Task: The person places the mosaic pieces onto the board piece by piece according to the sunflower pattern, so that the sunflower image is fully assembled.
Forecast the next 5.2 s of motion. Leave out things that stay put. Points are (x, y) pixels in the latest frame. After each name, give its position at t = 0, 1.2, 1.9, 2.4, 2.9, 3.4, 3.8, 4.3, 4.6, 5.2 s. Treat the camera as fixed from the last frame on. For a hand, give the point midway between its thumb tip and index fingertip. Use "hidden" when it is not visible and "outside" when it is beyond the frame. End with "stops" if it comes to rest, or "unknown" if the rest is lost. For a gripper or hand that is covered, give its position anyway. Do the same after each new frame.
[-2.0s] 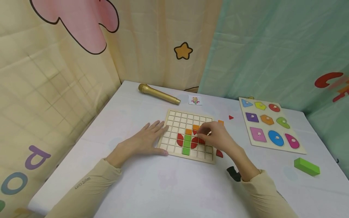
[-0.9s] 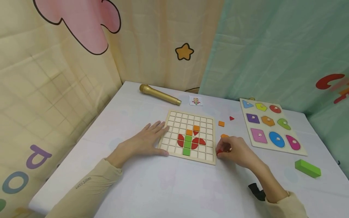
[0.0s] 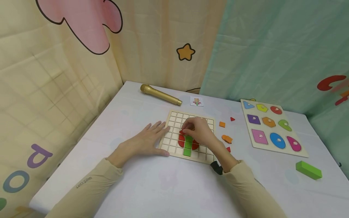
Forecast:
red quarter-circle mosaic piece: (182, 132) (175, 137) stops
orange square mosaic piece: (228, 140) (228, 140) (228, 139) (220, 129) (190, 124) (184, 125) stops
orange round mosaic piece: (224, 137) (224, 137) (224, 137) (224, 137) (224, 137) (224, 137) (224, 137) (224, 137) (224, 137) (215, 130)
right hand: (181, 131) (184, 137) (225, 139) (217, 131) (186, 125) (181, 125) (184, 126) (207, 129) (220, 136) (213, 131)

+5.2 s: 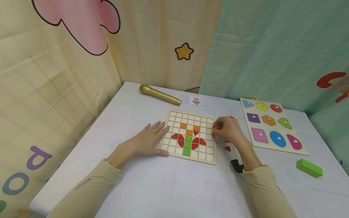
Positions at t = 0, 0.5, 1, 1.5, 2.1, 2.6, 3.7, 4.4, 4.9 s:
orange round mosaic piece: (215, 130) (192, 125) (190, 127) stops
orange square mosaic piece: (222, 123) (222, 123) (222, 123) (221, 123) (220, 122) (205, 120) (191, 122) stops
right hand: (212, 131) (189, 126) (189, 124) (218, 120) (219, 123) (204, 120) (189, 121) (205, 116) (230, 117)

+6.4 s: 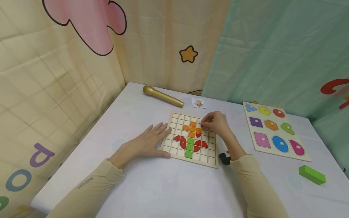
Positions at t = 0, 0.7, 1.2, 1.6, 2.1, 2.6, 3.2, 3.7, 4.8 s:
red triangle mosaic piece: (230, 144) (230, 144) (230, 144) (230, 143) (230, 141) (209, 125) (189, 120) (187, 122) (187, 123)
right hand: (202, 123) (201, 124) (218, 131) (227, 143) (226, 143) (208, 125) (188, 118) (185, 120) (194, 121)

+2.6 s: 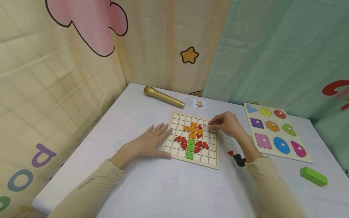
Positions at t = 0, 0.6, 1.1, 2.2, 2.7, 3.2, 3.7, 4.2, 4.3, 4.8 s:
red triangle mosaic piece: (210, 126) (190, 121) (187, 122) stops
red triangle mosaic piece: (231, 153) (231, 153) (231, 153) (231, 153) (231, 153) (231, 151) (227, 149) (207, 137) (200, 134) (186, 131)
right hand: (209, 126) (189, 119) (186, 120) (194, 122) (216, 135) (230, 153) (226, 153) (206, 139) (199, 136) (184, 131)

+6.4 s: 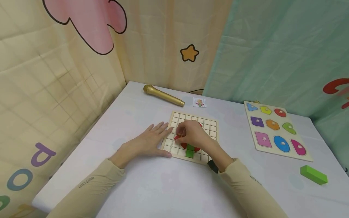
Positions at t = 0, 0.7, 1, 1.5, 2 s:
right hand: (175, 139) (185, 141) (197, 145) (196, 147) (200, 137)

